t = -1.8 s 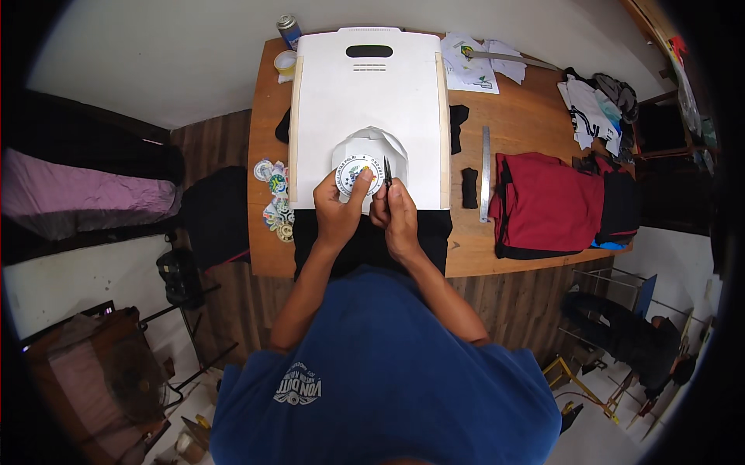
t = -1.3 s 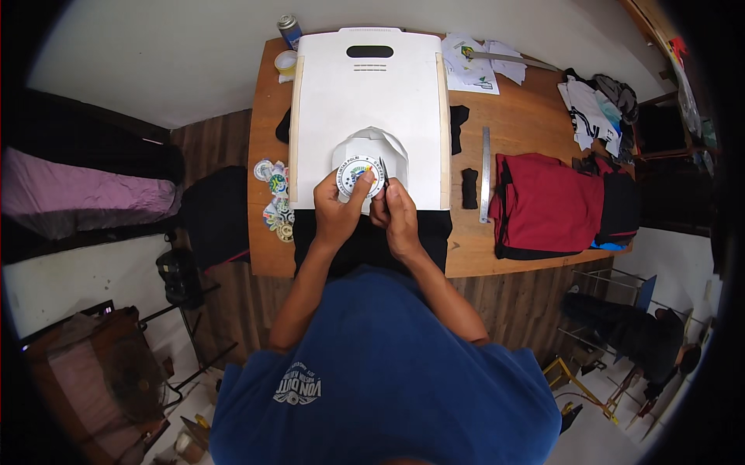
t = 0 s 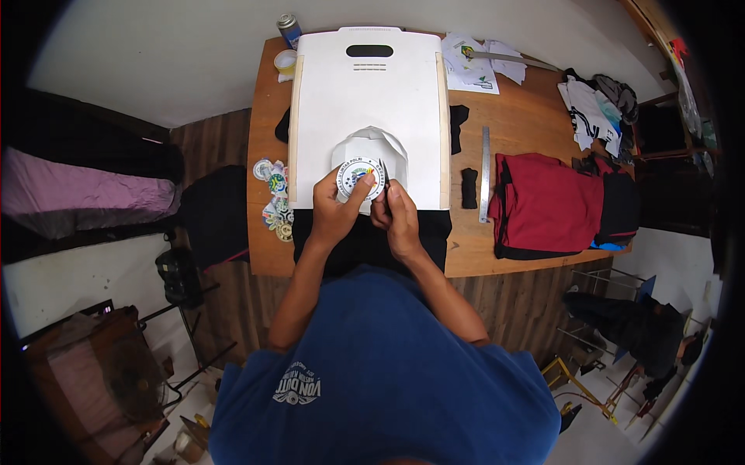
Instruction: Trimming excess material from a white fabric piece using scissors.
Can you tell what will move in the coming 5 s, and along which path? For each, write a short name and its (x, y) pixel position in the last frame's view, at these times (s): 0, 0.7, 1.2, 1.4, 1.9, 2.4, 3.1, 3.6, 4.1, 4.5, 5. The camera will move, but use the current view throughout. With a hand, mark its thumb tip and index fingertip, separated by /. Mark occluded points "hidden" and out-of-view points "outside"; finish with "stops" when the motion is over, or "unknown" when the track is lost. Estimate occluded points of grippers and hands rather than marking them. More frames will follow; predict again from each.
right hand: (392, 182)/(375, 197) (392, 182)/(373, 195) (387, 178)/(379, 185) (377, 181)/(375, 184) (396, 180)/(372, 192) (400, 178)/(378, 192) unknown

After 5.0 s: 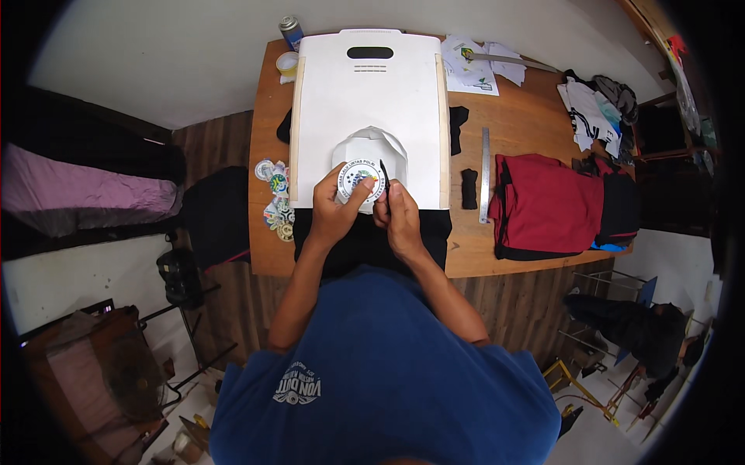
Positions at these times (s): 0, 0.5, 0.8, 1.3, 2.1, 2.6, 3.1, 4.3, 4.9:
round white logo patch: (361, 181) (360, 179) (361, 181) (361, 180) (356, 177) (358, 177) (358, 176) (359, 173) (295, 208)
blue-handled thread snips: (387, 180) (388, 181) (385, 182) (389, 182) (385, 183) (382, 180) (390, 179) (416, 164) (347, 222)
left hand: (364, 179)/(365, 173) (363, 175)/(365, 173) (364, 176)/(365, 175) (363, 176)/(364, 173) (360, 172)/(361, 170) (361, 173)/(362, 171) (360, 171)/(362, 168) (361, 177)/(353, 159) (288, 203)/(286, 198)
right hand: (394, 179)/(376, 197) (397, 176)/(378, 193) (394, 178)/(377, 197) (397, 176)/(379, 195) (393, 180)/(374, 196) (390, 179)/(372, 195) (395, 176)/(377, 191) (404, 164)/(409, 157) (342, 230)/(345, 216)

